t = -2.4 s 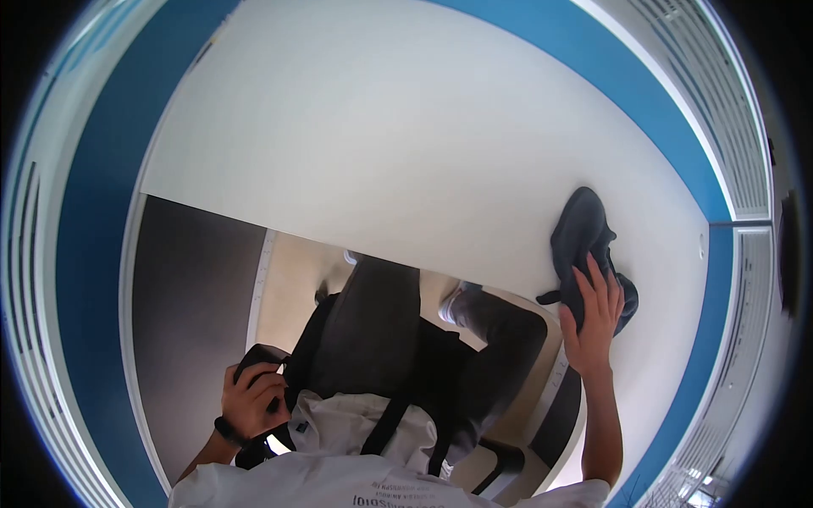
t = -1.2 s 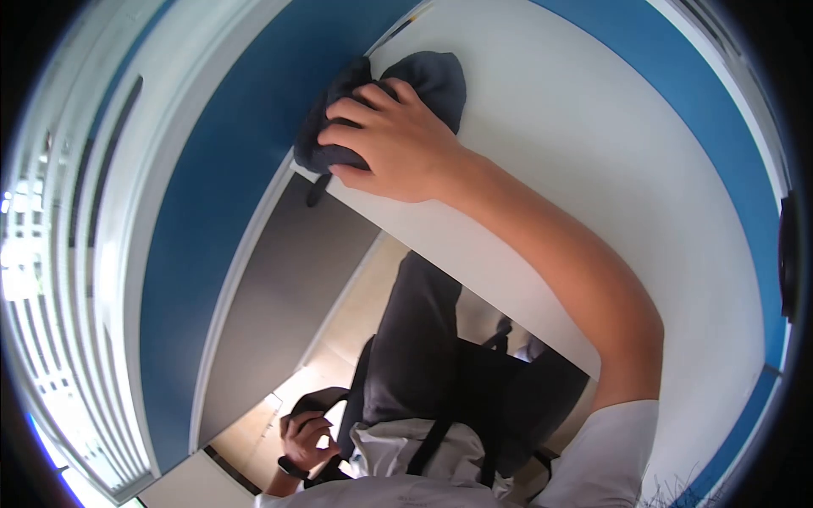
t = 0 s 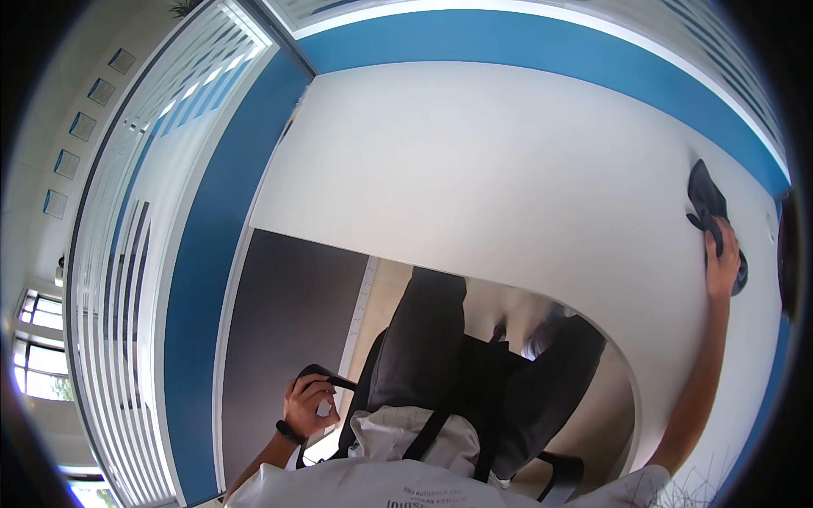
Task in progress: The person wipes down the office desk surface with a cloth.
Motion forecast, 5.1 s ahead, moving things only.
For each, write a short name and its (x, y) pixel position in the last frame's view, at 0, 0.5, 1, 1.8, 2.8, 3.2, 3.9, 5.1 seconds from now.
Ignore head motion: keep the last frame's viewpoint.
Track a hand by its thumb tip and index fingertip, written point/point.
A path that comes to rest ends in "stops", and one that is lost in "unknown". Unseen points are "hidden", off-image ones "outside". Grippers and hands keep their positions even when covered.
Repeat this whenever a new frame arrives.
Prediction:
dark gray cleaning cloth: (716, 226) (715, 254) (714, 256) (705, 258) (706, 253) (710, 262) hidden hidden
right hand: (712, 234)/(718, 219) (711, 262)/(719, 246) (711, 266)/(720, 250) (704, 271)/(714, 254) (704, 273)/(711, 260) (709, 273)/(718, 258) unknown

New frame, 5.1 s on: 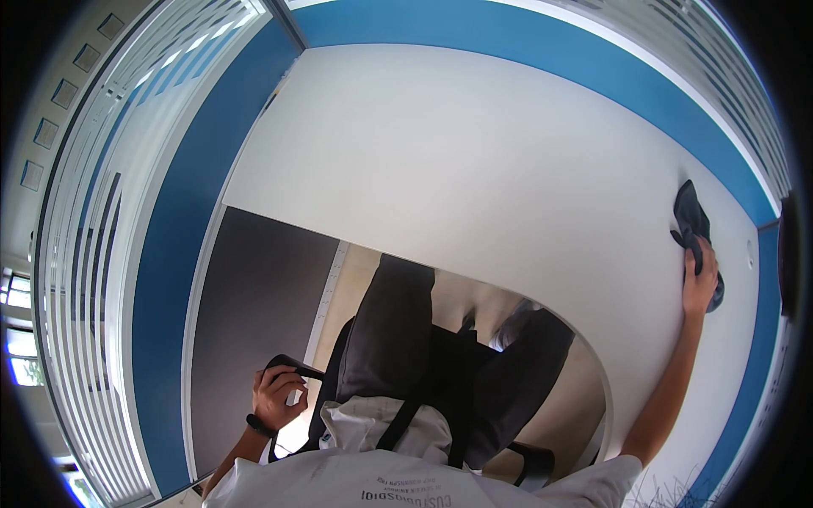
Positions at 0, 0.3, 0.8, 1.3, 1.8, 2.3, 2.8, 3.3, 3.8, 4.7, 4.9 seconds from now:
dark gray cleaning cloth: hidden (697, 243) (697, 243) (697, 243) (697, 243) (698, 243) (697, 243) (697, 242) (697, 243) (382, 165) (334, 152)

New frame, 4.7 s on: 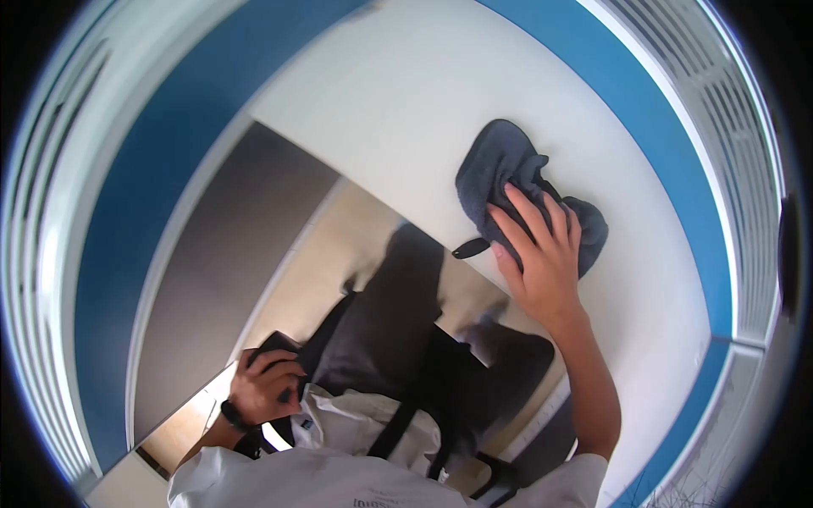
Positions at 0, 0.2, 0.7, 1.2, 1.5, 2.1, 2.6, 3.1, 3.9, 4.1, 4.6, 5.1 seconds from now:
dark gray cleaning cloth: (525, 198) (458, 133) (472, 112) (631, 242) (627, 414) outside (623, 433) (558, 178) (597, 359) (602, 414) (599, 443) (602, 436)
left hand: (291, 390)/(290, 389) (292, 389)/(289, 386) (294, 390)/(293, 389) (290, 379)/(294, 375) (290, 376)/(292, 379) (308, 379)/(316, 383) (283, 381)/(284, 383) (274, 390)/(270, 388) (349, 405)/(354, 409) (460, 446)/(472, 454) (582, 428)/(591, 438) (582, 435)/(584, 439)
right hand: (500, 249)/(496, 214) (432, 170)/(427, 138) (438, 125)/(441, 102) (618, 242)/(628, 228) (624, 410)/(634, 406) (557, 502)/(562, 505) (625, 417)/(632, 421) (526, 166)/(546, 152) (557, 372)/(582, 354) (574, 416)/(597, 404) (580, 446)/(594, 437) (585, 439)/(599, 430)

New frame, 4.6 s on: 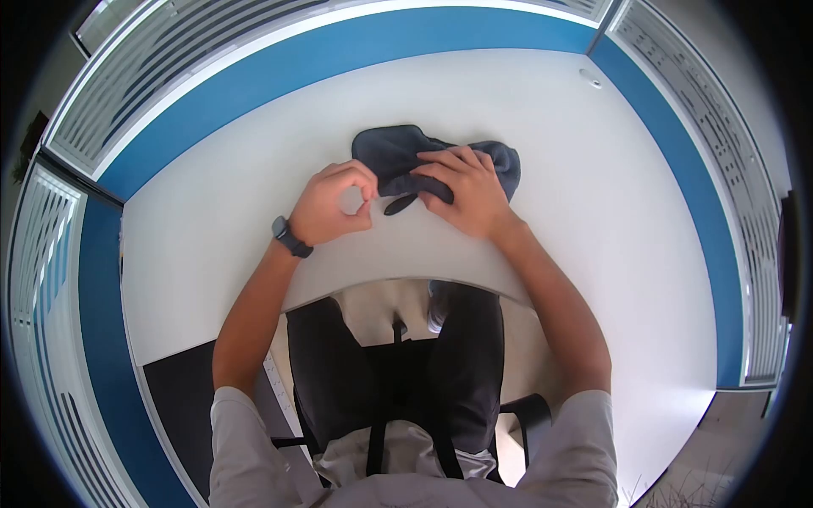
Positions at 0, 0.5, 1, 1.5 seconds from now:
left hand: (364, 206)/(365, 197) (371, 207)/(376, 203) (375, 215)/(376, 211) (380, 216)/(382, 210)

